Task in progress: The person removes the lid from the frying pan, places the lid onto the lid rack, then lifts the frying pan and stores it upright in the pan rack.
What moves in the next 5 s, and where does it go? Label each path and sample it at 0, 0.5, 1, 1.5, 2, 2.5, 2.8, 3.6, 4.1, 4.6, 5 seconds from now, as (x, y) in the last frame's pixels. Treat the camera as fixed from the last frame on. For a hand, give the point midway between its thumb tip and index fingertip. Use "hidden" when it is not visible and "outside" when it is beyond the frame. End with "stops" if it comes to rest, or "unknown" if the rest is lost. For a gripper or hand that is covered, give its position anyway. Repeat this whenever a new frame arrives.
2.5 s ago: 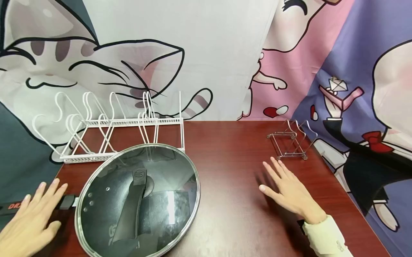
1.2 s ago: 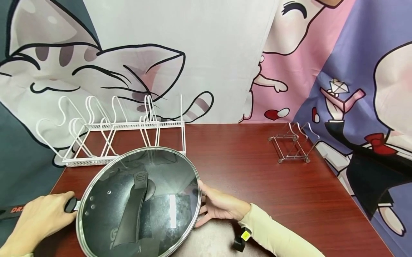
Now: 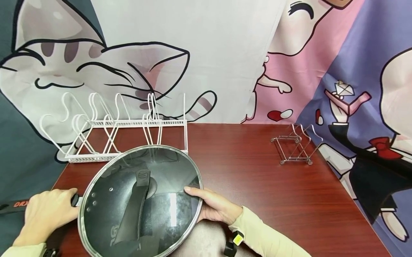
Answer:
glass lid with black handle: (140, 201) (151, 201) (169, 201) (186, 199) (200, 196) (209, 195) (208, 195) (213, 193) (215, 191) stops
black frying pan: (140, 206) (151, 206) (169, 205) (186, 203) (200, 201) (208, 199) (208, 199) (212, 196) (214, 193) stops
left hand: (80, 204) (90, 205) (108, 204) (124, 200) (134, 192) (143, 189) (146, 191) (150, 188) (149, 185) stops
right hand: (184, 192) (193, 195) (211, 193) (226, 191) (239, 189) (248, 189) (248, 189) (252, 187) (253, 183) (257, 177) (264, 160)

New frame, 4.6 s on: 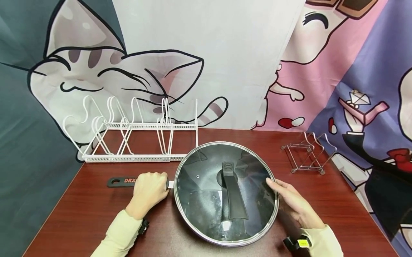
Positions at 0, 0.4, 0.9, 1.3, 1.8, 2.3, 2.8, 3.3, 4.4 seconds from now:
glass lid with black handle: (227, 193) (227, 193) (227, 193) (227, 193) (226, 193) (227, 192) (228, 192) (227, 192) (231, 171)
right hand: (268, 183) (276, 167) (247, 162) (237, 165) (223, 173) (224, 172) (224, 173) (224, 173) (221, 175)

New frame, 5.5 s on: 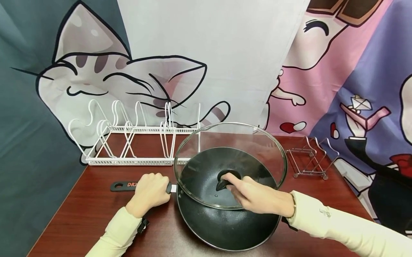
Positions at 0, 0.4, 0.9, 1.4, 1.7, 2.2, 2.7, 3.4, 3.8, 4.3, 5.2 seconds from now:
glass lid with black handle: (230, 167) (229, 169) (231, 167) (229, 167) (231, 165) (236, 157) (250, 138) (279, 112) (292, 105) (313, 96) (342, 99)
right hand: (224, 189) (227, 194) (231, 197) (231, 197) (233, 197) (237, 189) (244, 164) (265, 133) (275, 122) (293, 109) (318, 107)

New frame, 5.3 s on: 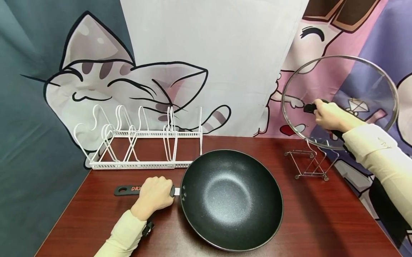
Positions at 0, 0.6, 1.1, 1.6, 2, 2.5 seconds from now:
glass lid with black handle: (339, 102) (337, 105) (336, 106) (340, 110) (338, 119) (335, 128)
right hand: (316, 110) (315, 114) (313, 116) (316, 118) (316, 125) (313, 134)

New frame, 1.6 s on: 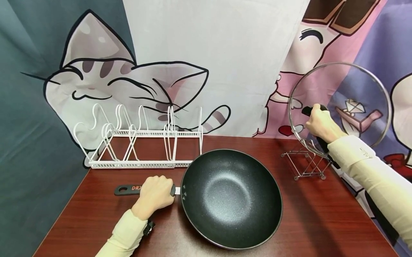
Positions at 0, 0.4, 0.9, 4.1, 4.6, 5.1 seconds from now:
glass lid with black handle: (339, 111) (337, 120) (333, 129) hidden (338, 136) (338, 136)
right hand: (315, 118) (314, 126) (311, 134) unknown

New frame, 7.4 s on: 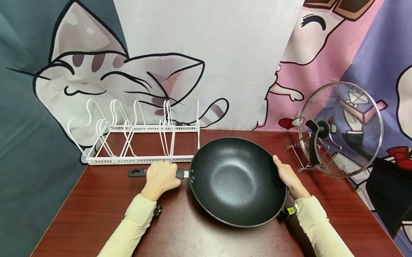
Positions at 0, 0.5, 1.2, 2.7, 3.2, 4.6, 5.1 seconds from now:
black frying pan: (238, 181) (240, 175) (241, 168) (243, 162) stops
left hand: (170, 177) (175, 171) (180, 164) (189, 162) (190, 158) (187, 161) (188, 164)
right hand: (273, 164) (275, 159) (275, 153) (276, 148) (273, 149) (281, 147) (279, 145)

